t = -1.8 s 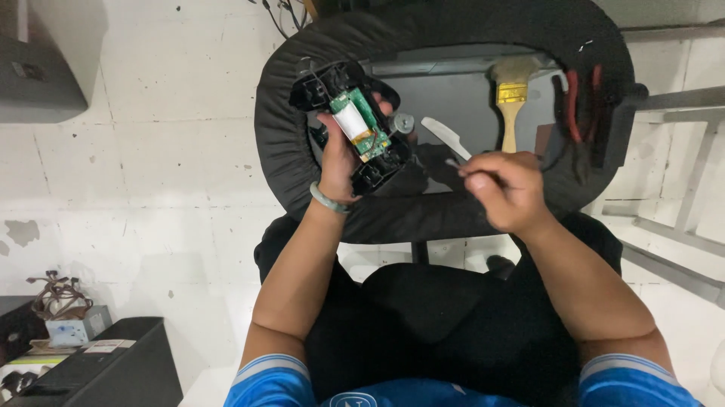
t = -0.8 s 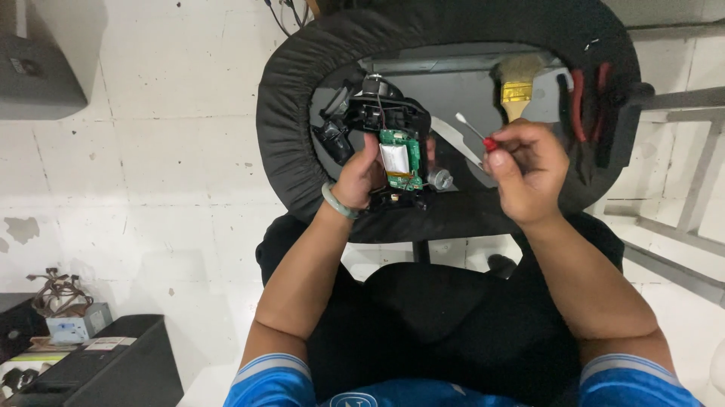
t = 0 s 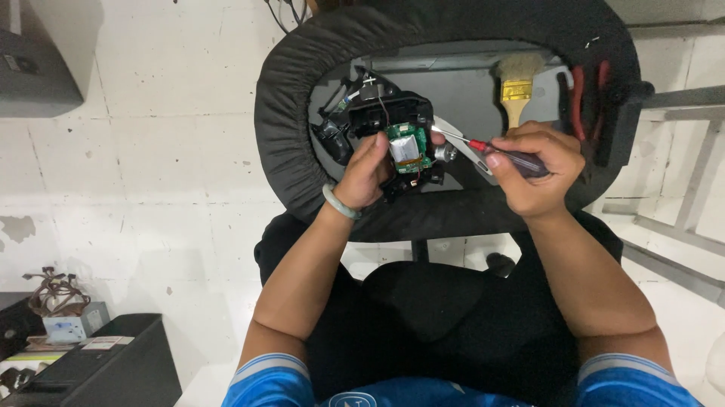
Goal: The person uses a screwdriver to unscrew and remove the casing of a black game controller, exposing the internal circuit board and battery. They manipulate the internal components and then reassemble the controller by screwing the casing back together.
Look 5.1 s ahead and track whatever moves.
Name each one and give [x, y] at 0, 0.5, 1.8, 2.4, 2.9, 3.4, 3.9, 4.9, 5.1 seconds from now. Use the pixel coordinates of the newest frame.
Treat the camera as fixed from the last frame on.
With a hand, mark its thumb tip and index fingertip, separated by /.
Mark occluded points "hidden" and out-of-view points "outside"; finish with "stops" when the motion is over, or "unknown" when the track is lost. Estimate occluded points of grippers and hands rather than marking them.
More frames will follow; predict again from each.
opened black game controller with green circuit board: [402, 147] [415, 145] [445, 184] [444, 188] [442, 190] [443, 192] [442, 163] [429, 137] [431, 137]
screwdriver with clear purple and red handle: [494, 151] [520, 141] [506, 134] [497, 127] [509, 132] [579, 132] [523, 122] [490, 117] [467, 136]
left hand: [382, 130]/[432, 133] [375, 145]/[405, 149] [428, 159]/[467, 187] [431, 165]/[469, 195] [427, 180]/[462, 189] [428, 181]/[462, 190] [433, 180]/[429, 120] [429, 150]/[412, 99] [435, 151]/[427, 122]
right hand: [482, 152]/[492, 144] [538, 140]/[522, 132] [519, 124]/[500, 126] [507, 98]/[494, 118] [528, 109]/[508, 123] [630, 122]/[587, 116] [557, 107]/[526, 114] [476, 120]/[473, 124] [439, 134]/[441, 130]

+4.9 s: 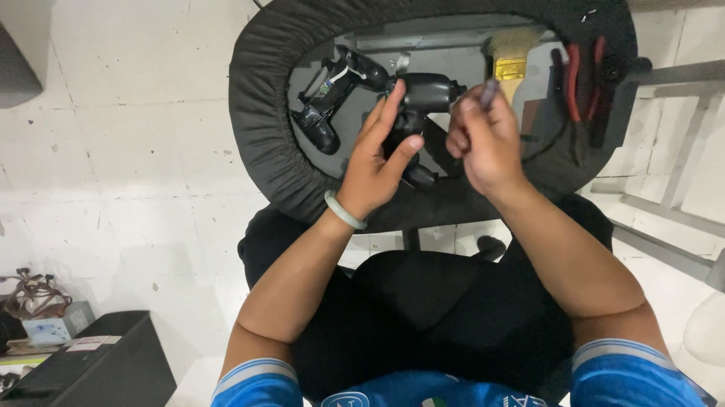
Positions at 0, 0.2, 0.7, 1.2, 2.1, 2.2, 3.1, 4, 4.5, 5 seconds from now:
opened black game controller with green circuit board: [417, 124] [420, 125] [404, 150] [398, 161] [422, 165] [423, 165] [403, 74] [416, 94] [424, 119] [416, 123]
screwdriver with clear purple and red handle: [481, 102] [458, 123] [487, 108] [515, 115] [481, 116] [483, 117] [503, 98] [478, 104] [492, 130] [485, 138]
left hand: [417, 139]/[398, 84] [424, 140]/[415, 109] [389, 143]/[385, 103] [379, 141]/[422, 112] [424, 153]/[426, 127] [420, 154]/[419, 126] [372, 107]/[343, 77] [398, 120]/[366, 72] [383, 138]/[370, 88] [375, 129]/[366, 92]
right hand: [467, 105]/[464, 109] [428, 122]/[430, 117] [479, 104]/[454, 110] [498, 102]/[492, 99] [438, 128]/[444, 125] [439, 126]/[443, 123] [478, 87]/[482, 50] [432, 116]/[458, 92] [461, 136]/[480, 86] [443, 144]/[465, 90]

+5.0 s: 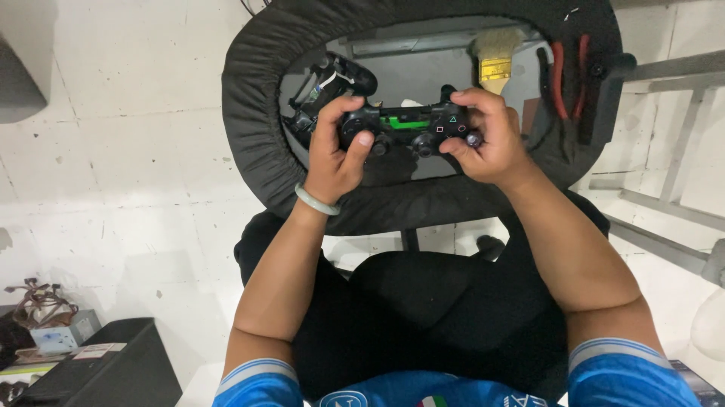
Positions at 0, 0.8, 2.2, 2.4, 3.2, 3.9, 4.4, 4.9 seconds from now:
opened black game controller with green circuit board: [404, 125] [372, 122] [356, 137] [360, 135] [356, 163] [360, 170] [361, 176] [358, 183]
screwdriver with clear purple and red handle: [472, 138] [418, 200] [446, 216] [473, 165] [442, 171] [449, 169] [452, 170] [457, 181]
left hand: [364, 132]/[355, 97] [365, 121]/[329, 78] [334, 113]/[371, 104] [338, 113]/[373, 105] [348, 196]/[294, 138] [378, 204]/[294, 164] [380, 214]/[296, 182] [381, 220]/[283, 188]
right hand: [432, 145]/[451, 91] [390, 192]/[405, 164] [457, 243]/[450, 212] [506, 215]/[481, 162] [394, 204]/[423, 184] [412, 195]/[436, 182] [414, 196]/[439, 185] [414, 205]/[437, 201]

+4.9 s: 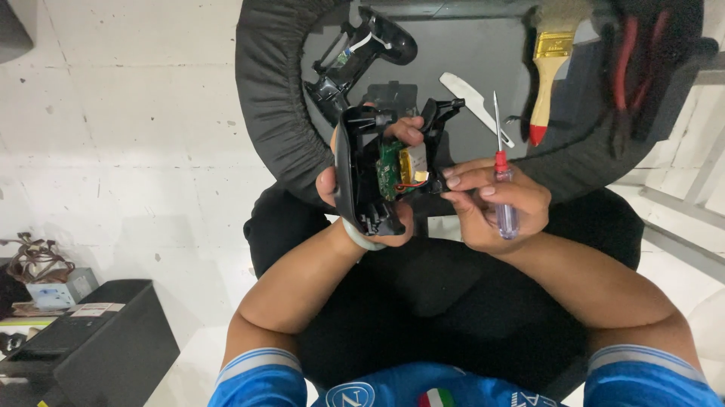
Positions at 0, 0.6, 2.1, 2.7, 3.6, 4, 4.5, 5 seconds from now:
opened black game controller with green circuit board: [392, 168] [387, 183] [405, 163] [409, 180] [415, 192] [390, 181] [387, 177] [388, 194]
screwdriver with clear purple and red handle: [503, 174] [497, 190] [530, 266] [509, 254] [465, 255] [453, 244] [452, 235] [453, 211]
left hand: [416, 213]/[312, 170] [403, 226]/[313, 172] [458, 204]/[325, 152] [456, 203]/[354, 180] [399, 196]/[425, 170] [447, 188]/[341, 171] [427, 215]/[384, 137] [441, 174]/[378, 164]
right hand: [448, 196]/[479, 195] [446, 209]/[473, 216] [546, 319]/[532, 265] [502, 275]/[502, 251] [446, 276]/[459, 267] [432, 259]/[445, 256] [435, 251]/[444, 247] [435, 227]/[437, 228]

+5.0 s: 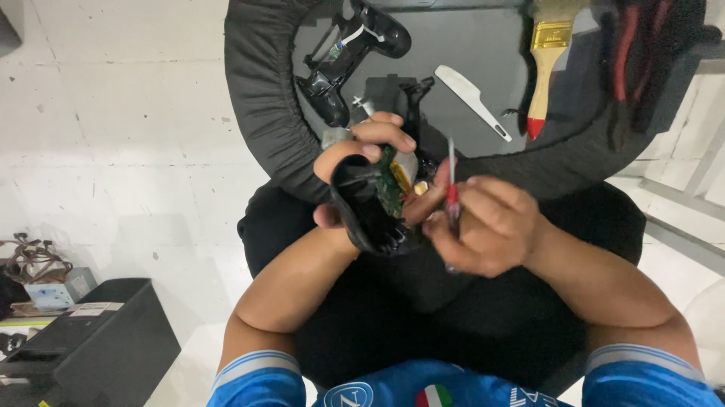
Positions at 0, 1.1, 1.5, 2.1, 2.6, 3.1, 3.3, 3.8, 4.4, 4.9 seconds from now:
opened black game controller with green circuit board: [385, 190] [452, 125] [444, 158] [426, 203] [436, 235] [434, 237] [434, 237] [432, 197] [441, 209] [443, 245]
screwdriver with clear purple and red handle: [452, 206] [508, 58] [483, 88] [569, 188] [573, 229] [551, 239] [545, 239] [507, 213] [595, 217] [591, 254]
left hand: [440, 168]/[374, 158] [338, 102]/[364, 71] [423, 125]/[429, 93] [402, 142]/[426, 134] [410, 178]/[446, 155] [407, 180]/[445, 157] [404, 181]/[444, 159] [407, 153]/[443, 134] [423, 159]/[461, 145] [416, 189]/[453, 180]
right hand: [433, 222]/[435, 223] [489, 104]/[507, 61] [475, 118]/[473, 85] [590, 214]/[572, 173] [599, 259]/[569, 213] [567, 273]/[547, 224] [563, 273]/[545, 223] [479, 222]/[498, 197] [620, 243]/[585, 200] [626, 293]/[597, 242]

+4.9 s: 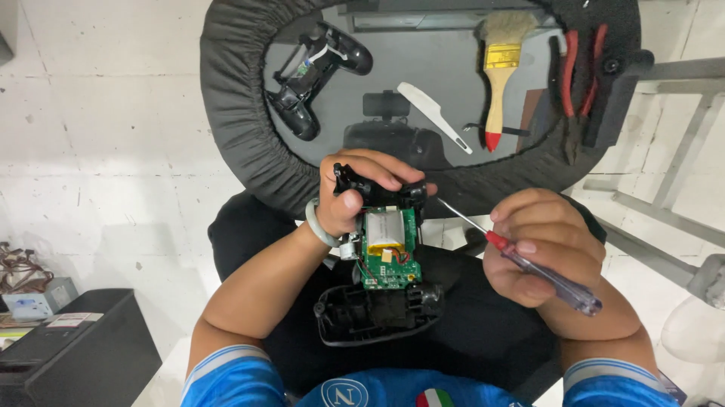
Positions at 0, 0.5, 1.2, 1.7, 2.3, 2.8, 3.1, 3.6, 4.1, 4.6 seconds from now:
opened black game controller with green circuit board: [386, 249] [392, 262] [418, 276] [416, 277] [411, 279] [408, 279] [405, 282] [377, 255] [381, 251] [386, 251]
screwdriver with clear purple and red handle: [517, 257] [500, 265] [468, 194] [468, 205] [468, 210] [453, 216] [461, 231] [513, 205] [490, 260] [483, 265]
left hand: [358, 195]/[399, 189] [355, 211]/[396, 197] [384, 244]/[407, 205] [393, 238]/[417, 199] [392, 236]/[422, 199] [400, 238]/[428, 199] [403, 239]/[434, 204] [359, 185]/[391, 169] [361, 183]/[389, 167] [366, 182]/[396, 171]
right hand: [543, 292]/[523, 246] [523, 303]/[506, 253] [427, 211]/[427, 187] [424, 214]/[429, 200] [427, 219]/[429, 207] [423, 224]/[430, 211] [432, 230]/[428, 220] [545, 245]/[510, 177] [487, 299]/[493, 245] [473, 299]/[484, 247]

